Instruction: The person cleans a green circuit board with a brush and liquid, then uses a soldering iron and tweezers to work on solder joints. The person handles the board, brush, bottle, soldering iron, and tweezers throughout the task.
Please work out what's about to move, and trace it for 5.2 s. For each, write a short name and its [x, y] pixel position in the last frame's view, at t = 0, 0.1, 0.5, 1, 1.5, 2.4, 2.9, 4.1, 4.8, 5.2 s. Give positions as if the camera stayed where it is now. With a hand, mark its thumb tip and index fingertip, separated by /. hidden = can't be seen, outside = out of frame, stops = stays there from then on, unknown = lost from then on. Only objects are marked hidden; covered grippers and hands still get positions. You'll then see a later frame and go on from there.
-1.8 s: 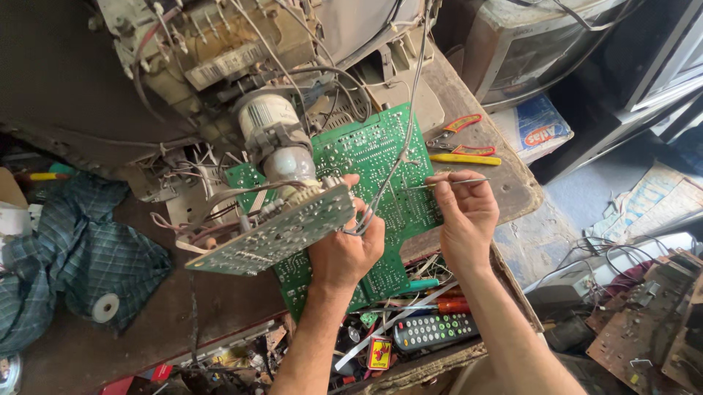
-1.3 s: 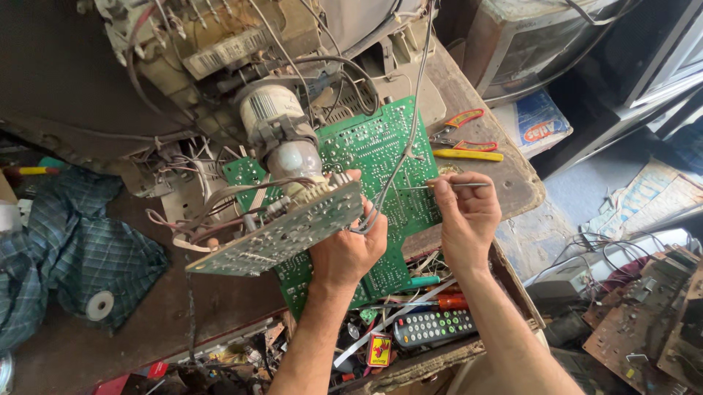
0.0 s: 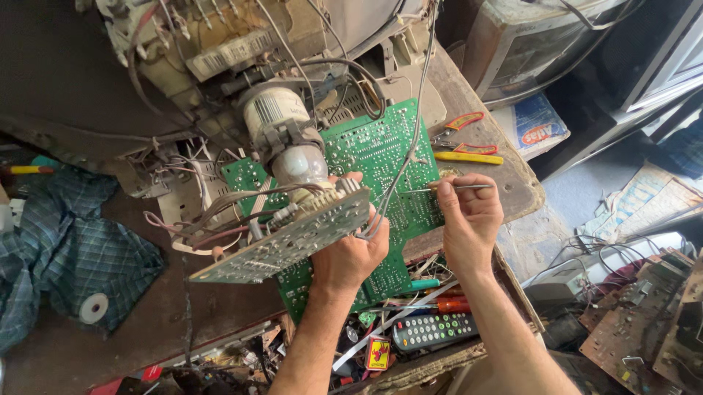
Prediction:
large green circuit board: [368, 189] [367, 188] [367, 190] [368, 195] [346, 213] stops
thin metal tweezers: [448, 189] [446, 189] [441, 191] [484, 190] [452, 294] hidden hidden hidden hidden hidden
yellow-handled brush: [467, 157] [467, 157] [467, 157] [467, 157] [467, 157] [471, 168] [546, 140] [29, 356] [55, 282] [45, 312]
orange-handled cutters: [457, 135] [457, 135] [457, 135] [457, 135] [457, 135] [457, 135] [547, 168] [58, 339] [64, 309] [68, 289]
blue-green plaid cloth: [75, 252] [75, 252] [75, 252] [75, 252] [75, 252] [75, 252] [75, 252] [75, 252] [75, 252] [80, 234]
small white solder spool: [93, 308] [93, 308] [93, 308] [93, 308] [93, 308] [93, 308] [93, 308] [93, 308] [219, 302] hidden
left hand: [373, 209]/[365, 194] [373, 210]/[365, 192] [371, 209]/[363, 203] [373, 211]/[367, 205] [385, 364]/[374, 346] outside/[281, 393] outside/[340, 387] [20, 334]/[29, 325] [69, 264]/[48, 290] [68, 219]/[42, 212]
right hand: [443, 188]/[457, 182] [443, 188]/[456, 181] [437, 191]/[449, 184] [480, 193]/[506, 178] [471, 280]/[483, 259] [494, 166]/[481, 153] [577, 170]/[578, 160] [174, 359]/[164, 349] [223, 310]/[225, 297] [420, 330]/[415, 320]

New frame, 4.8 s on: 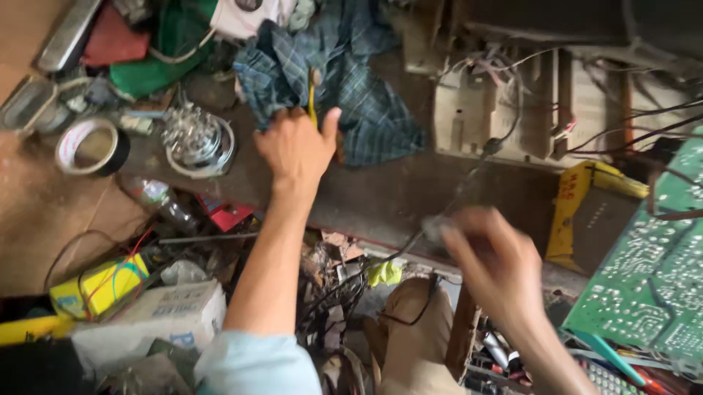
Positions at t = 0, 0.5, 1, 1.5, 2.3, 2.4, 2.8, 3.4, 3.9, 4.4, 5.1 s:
large green circuit board: [665, 258] [665, 258] [665, 258] [665, 258] [665, 258] [665, 258] [665, 258] [665, 258] outside outside [702, 259]
yellow-handled brush: [312, 108] [283, 129] stops
orange-handled cutters: [332, 142] [346, 125] stops
blue-green plaid cloth: [335, 82] [333, 73] [338, 125] [352, 300] hidden hidden hidden hidden hidden hidden hidden
small white solder spool: [436, 228] hidden hidden hidden [558, 393] stops
small round flux tin: outside outside outside outside outside outside outside [385, 242] [335, 115] stops
yellow cardboard box: [588, 217] [588, 217] [588, 217] [588, 217] [588, 217] [588, 217] [588, 217] [588, 217] [571, 237] [601, 239] [576, 283]
left hand: [333, 99]/[298, 110] [344, 54]/[329, 31] unknown
right hand: [454, 243]/[462, 233] [559, 374]/[563, 363] [559, 362]/[574, 347] outside/[541, 376] unknown

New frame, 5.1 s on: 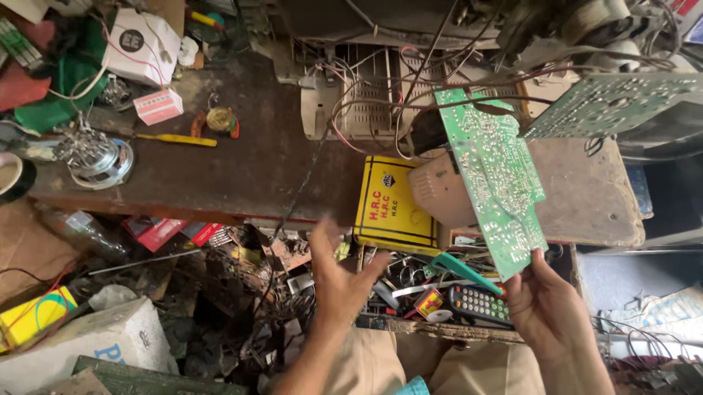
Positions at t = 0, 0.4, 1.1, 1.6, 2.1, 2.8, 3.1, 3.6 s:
large green circuit board: [494, 176] [504, 107] [533, 220] [524, 200] [507, 195] [483, 195] [510, 250] [592, 358]
yellow cardboard box: [398, 205] [399, 212] [26, 220] hidden hidden hidden hidden hidden
left hand: [387, 253]/[323, 210] [378, 233]/[373, 228] outside/[13, 239] unknown
right hand: [542, 251]/[525, 250] [551, 236]/[534, 236] [530, 230]/[511, 230] [527, 278]/[505, 275] [503, 280]/[486, 281] [564, 164]/[553, 166] [608, 243]/[578, 245] outside/[649, 358]

